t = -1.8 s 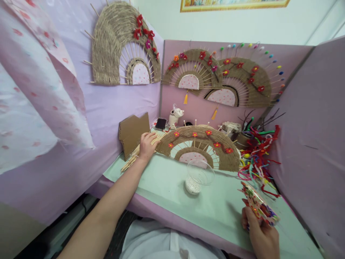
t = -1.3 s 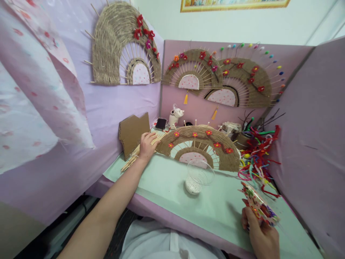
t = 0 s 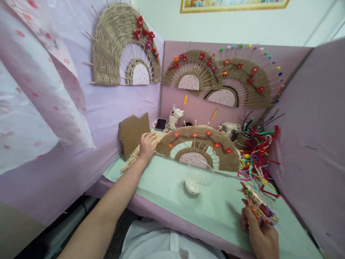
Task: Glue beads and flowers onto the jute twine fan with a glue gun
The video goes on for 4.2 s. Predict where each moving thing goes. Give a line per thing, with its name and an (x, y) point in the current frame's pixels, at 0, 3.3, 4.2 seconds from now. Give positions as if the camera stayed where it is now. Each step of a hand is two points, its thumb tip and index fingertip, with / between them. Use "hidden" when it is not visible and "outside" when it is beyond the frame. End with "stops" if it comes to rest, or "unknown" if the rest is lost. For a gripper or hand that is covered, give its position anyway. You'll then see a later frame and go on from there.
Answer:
left hand: (159, 140)/(158, 137) (153, 141)/(153, 131) (197, 174)/(195, 181)

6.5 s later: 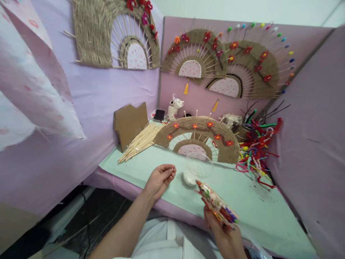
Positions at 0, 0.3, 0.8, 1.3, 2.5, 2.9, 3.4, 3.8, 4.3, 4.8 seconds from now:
colorful patterned glue gun: (217, 205) (199, 197) (194, 198) stops
small white bead: (174, 170) (175, 173) (176, 176) (176, 176) (176, 178) (176, 178) (174, 177) (176, 178) stops
left hand: (174, 169)/(173, 167) (175, 171)/(174, 169) (175, 174)/(173, 173) (175, 174)/(174, 172) (175, 177)/(173, 176) (176, 177)/(173, 175) (175, 174)/(174, 175) (177, 176)/(176, 177) stops
right hand: (207, 209)/(204, 213) (192, 204)/(190, 207) (188, 207)/(186, 202) (188, 206)/(185, 199) (188, 207)/(186, 200) (188, 207)/(186, 201) (188, 207)/(186, 202) (187, 206)/(183, 202) (187, 207)/(184, 199) (188, 206)/(185, 199)

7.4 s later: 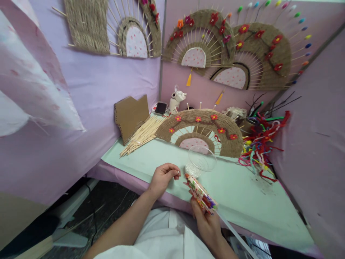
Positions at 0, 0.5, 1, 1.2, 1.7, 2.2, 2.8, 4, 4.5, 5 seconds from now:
colorful patterned glue gun: (201, 193) (250, 195) (273, 189) (271, 190) stops
small white bead: (178, 173) (149, 127) (151, 126) (151, 127) stops
left hand: (179, 171)/(179, 172) (148, 125)/(148, 126) (152, 126)/(151, 127) (152, 126)/(151, 128) (154, 127)/(153, 128) (154, 127)/(154, 128) (151, 128)/(153, 128) (150, 130)/(153, 128) (150, 130)/(153, 128) (153, 129)/(153, 128)
right hand: (192, 199)/(189, 198) (233, 193)/(230, 192) (257, 188)/(253, 191) (256, 188)/(251, 188) stops

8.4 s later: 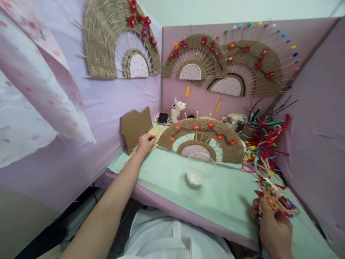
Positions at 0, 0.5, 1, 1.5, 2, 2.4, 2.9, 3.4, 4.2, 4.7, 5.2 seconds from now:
colorful patterned glue gun: (275, 199) (276, 199) (275, 199) (275, 198) (274, 198) (272, 197) (273, 196) (272, 196) (258, 203) (203, 192) (198, 191)
small white bead: hidden hidden hidden hidden hidden hidden hidden hidden (170, 163) (171, 166) (174, 170)
left hand: (156, 138)/(156, 138) (155, 138)/(156, 138) (155, 138)/(156, 138) (156, 139)/(155, 133) (183, 151)/(189, 152) (193, 168)/(194, 172) unknown
right hand: (260, 195)/(255, 195) (259, 195)/(255, 195) (260, 194)/(255, 194) (259, 195)/(255, 195) (258, 194)/(253, 195) (257, 194)/(253, 198) (256, 193)/(254, 198) (256, 193)/(252, 195) (240, 202)/(240, 206) (195, 198)/(192, 199) (191, 198)/(187, 195)

